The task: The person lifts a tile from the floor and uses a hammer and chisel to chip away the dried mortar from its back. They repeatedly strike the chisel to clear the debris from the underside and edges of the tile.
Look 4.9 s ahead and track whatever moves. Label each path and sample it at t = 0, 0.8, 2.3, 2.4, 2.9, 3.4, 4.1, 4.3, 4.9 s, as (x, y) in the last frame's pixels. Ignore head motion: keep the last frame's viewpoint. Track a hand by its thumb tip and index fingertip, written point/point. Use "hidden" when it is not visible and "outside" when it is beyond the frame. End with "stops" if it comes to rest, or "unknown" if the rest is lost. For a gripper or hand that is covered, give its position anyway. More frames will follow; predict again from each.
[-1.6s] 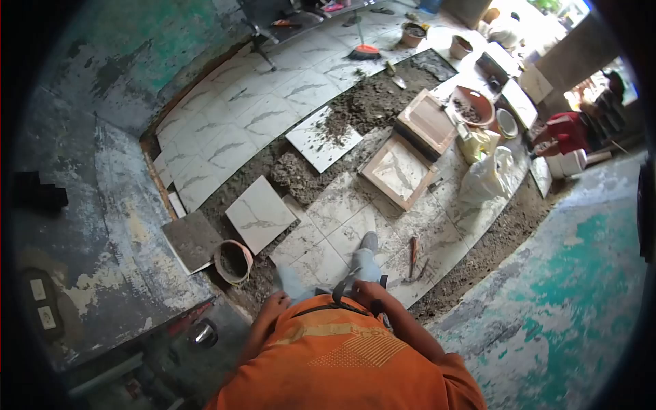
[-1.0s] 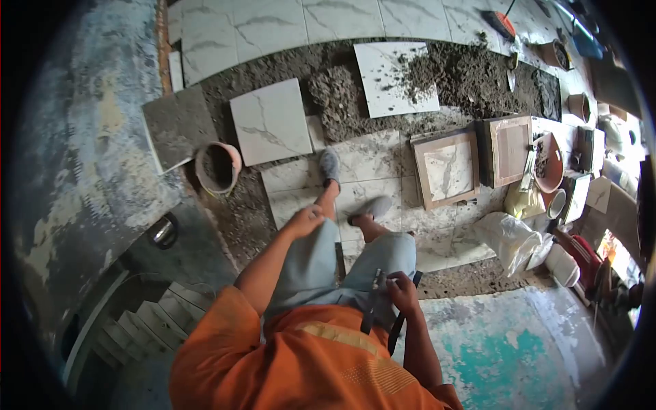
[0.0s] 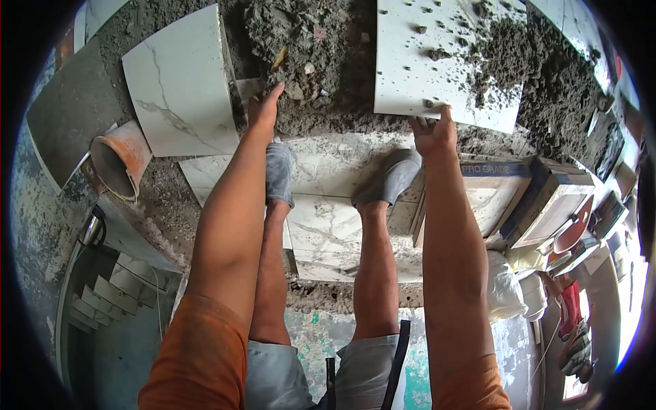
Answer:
tile with mortar-caked back: (299, 49) (304, 50) (382, 23) (387, 10) (391, 36) (457, 66) (423, 94) (387, 94) outside
white marble tile with mortar crumbs: (449, 59) (456, 42) (490, 68) (493, 68) (493, 72) (490, 65) (475, 65) stops
left hand: (282, 84)/(262, 97) (287, 119)/(277, 108) (303, 170)/(265, 155) (288, 161)/(248, 140) (292, 202)/(254, 183) (355, 223)/(305, 217) (364, 241)/(330, 207) (352, 242)/(322, 195) (226, 195)/(176, 94)
right hand: (450, 106)/(435, 101) (483, 113)/(466, 103) (506, 136)/(492, 133) (506, 134)/(491, 134) (508, 138)/(495, 139) (501, 128)/(485, 125) (529, 0)/outside unknown

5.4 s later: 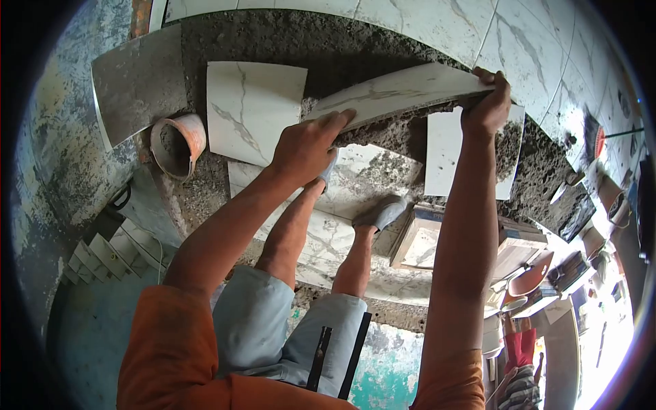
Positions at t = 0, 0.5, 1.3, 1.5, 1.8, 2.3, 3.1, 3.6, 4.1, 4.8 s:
tile with mortar-caked back: (395, 99) (420, 104) (389, 96) (374, 89) (370, 82) (381, 119) (393, 156) (365, 182) (377, 159) (382, 163)
steel chisel: hidden hidden (353, 288) (353, 288) (350, 286) (352, 272) (405, 247) (396, 196) (383, 183) (379, 199)
left hand: (336, 146)/(349, 111) (366, 143)/(366, 113) (347, 115)/(336, 73) (342, 101)/(336, 58) (345, 96)/(338, 49) (355, 132)/(362, 96) (350, 161)/(353, 138) (345, 158)/(352, 146) (349, 158)/(353, 145) (356, 172)/(351, 154)
right hand: (501, 76)/(484, 73) (490, 166)/(481, 144) (344, 294)/(346, 296) (349, 289)/(349, 291) (347, 287)/(348, 289) (351, 275)/(348, 282) (399, 270)/(407, 266) (392, 215)/(408, 216) (375, 195)/(385, 199) (391, 225)/(396, 230)

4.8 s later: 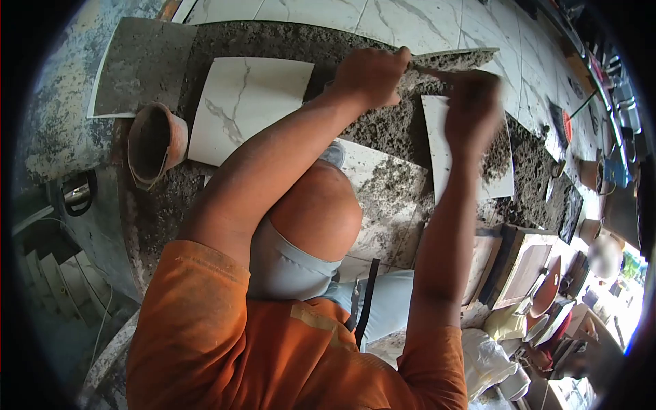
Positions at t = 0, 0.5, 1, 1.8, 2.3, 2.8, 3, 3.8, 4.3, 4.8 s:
tile with mortar-caked back: (425, 70) (431, 69) (426, 68) (429, 65) (421, 64) (426, 55) (420, 53) (410, 52) (403, 52) (394, 45)
steel chisel: (441, 75) (442, 76) (430, 74) (438, 74) (423, 70) (438, 64) (402, 72) (418, 61) (398, 61) (400, 52)
left hand: (394, 98)/(394, 62) (400, 101)/(392, 62) (402, 97)/(393, 55) (398, 94)/(392, 50) (399, 93)/(389, 49) (403, 97)/(385, 45) (410, 81)/(386, 40) (408, 39)/(380, 25) (410, 37)/(379, 22) (407, 36)/(376, 21)
right hand: (468, 76)/(475, 80) (463, 82)/(469, 85) (451, 77)/(454, 81) (461, 77)/(465, 80) (452, 70)/(455, 72) (453, 67)/(453, 72) (421, 65)/(421, 68) (429, 62)/(430, 63) (422, 57)/(422, 58) (415, 48)/(415, 48)

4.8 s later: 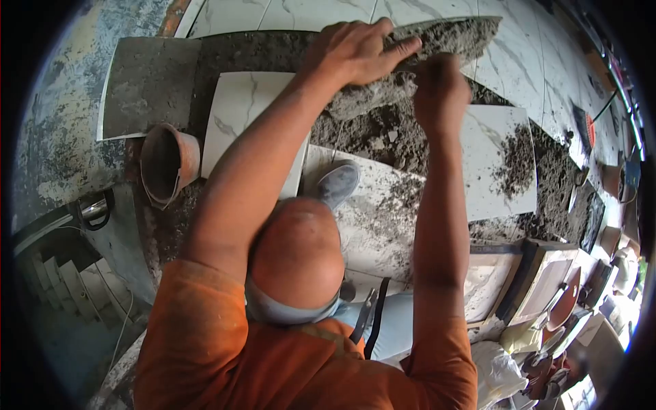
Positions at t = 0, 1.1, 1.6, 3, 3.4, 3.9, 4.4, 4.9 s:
tile with mortar-caked back: (405, 61) (416, 72) (404, 81) (400, 81) (404, 86) (407, 85) (404, 75) (400, 72)
steel chisel: (412, 69) (494, 96) (432, 63) (433, 53) (448, 69) (426, 73) (403, 74) (443, 65)
left hand: (418, 51)/(382, 31) (411, 31)/(381, 44) (407, 25)/(375, 60) (397, 29)/(388, 47) (393, 50)/(396, 51) (383, 84)/(376, 72) (374, 61)/(361, 73) (374, 61)/(355, 77)
right hand: (429, 64)/(429, 65) (516, 109)/(526, 113) (459, 49)/(477, 49) (446, 46)/(463, 44) (468, 59)/(491, 50) (442, 51)/(462, 51) (506, 90)/(455, 64) (521, 83)/(482, 73)

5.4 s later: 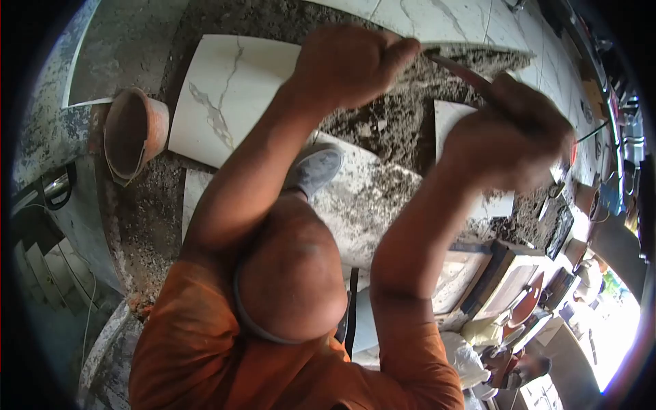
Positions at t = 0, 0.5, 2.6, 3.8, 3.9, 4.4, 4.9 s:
tile with mortar-caked back: (441, 70) (433, 72) (451, 102) (463, 100) (450, 108) stops
steel chisel: (477, 82) (450, 67) (428, 16) (467, 53) (458, 53) (460, 55) (459, 59)
claw hammer with orange handle: hidden hidden (316, 325) (573, 266) (540, 260) (541, 275) (537, 266)
left hand: (418, 47)/(383, 59) (423, 47)/(385, 59) (447, 58)/(422, 33) (466, 79)/(447, 54) (465, 80)/(444, 54) (463, 85)/(434, 60) (466, 88)/(439, 63)
right hand: (568, 133)/(534, 109) (542, 112)/(497, 87) (325, 319)/(323, 316) (490, 311)/(559, 281) (489, 300)/(552, 270) (481, 306)/(543, 275) (481, 298)/(538, 267)

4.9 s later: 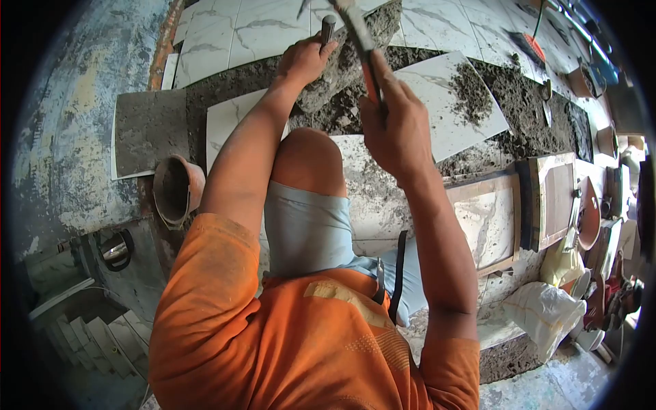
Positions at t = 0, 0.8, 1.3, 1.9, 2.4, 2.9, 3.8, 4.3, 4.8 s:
tile with mortar-caked back: (346, 59) (343, 65) (344, 66) (344, 70) (341, 71) (336, 73) (339, 76) (350, 63) (344, 45)
steel chisel: (326, 33) (321, 34) (310, 25) (311, 31) (314, 30) (315, 32) (319, 40) (320, 35) (304, 22)
claw hammer with orange handle: (365, 53) (395, 73) (411, 81) (378, 77) (386, 77) (386, 78) (395, 85) (410, 100) (429, 105)
left hand: (336, 42)/(324, 42) (334, 46)/(325, 44) (320, 38)/(324, 37) (326, 42)/(321, 42) (328, 44)/(326, 44) (329, 43)/(326, 45) (332, 52)/(323, 48) (332, 49)/(326, 48) (321, 34)/(317, 35)
right hand: (370, 99)/(372, 54) (389, 102)/(407, 60) (397, 118)/(422, 73) (380, 122)/(389, 75) (384, 115)/(397, 66) (386, 114)/(393, 66) (394, 105)/(398, 76) (397, 135)/(422, 94) (409, 142)/(436, 110)

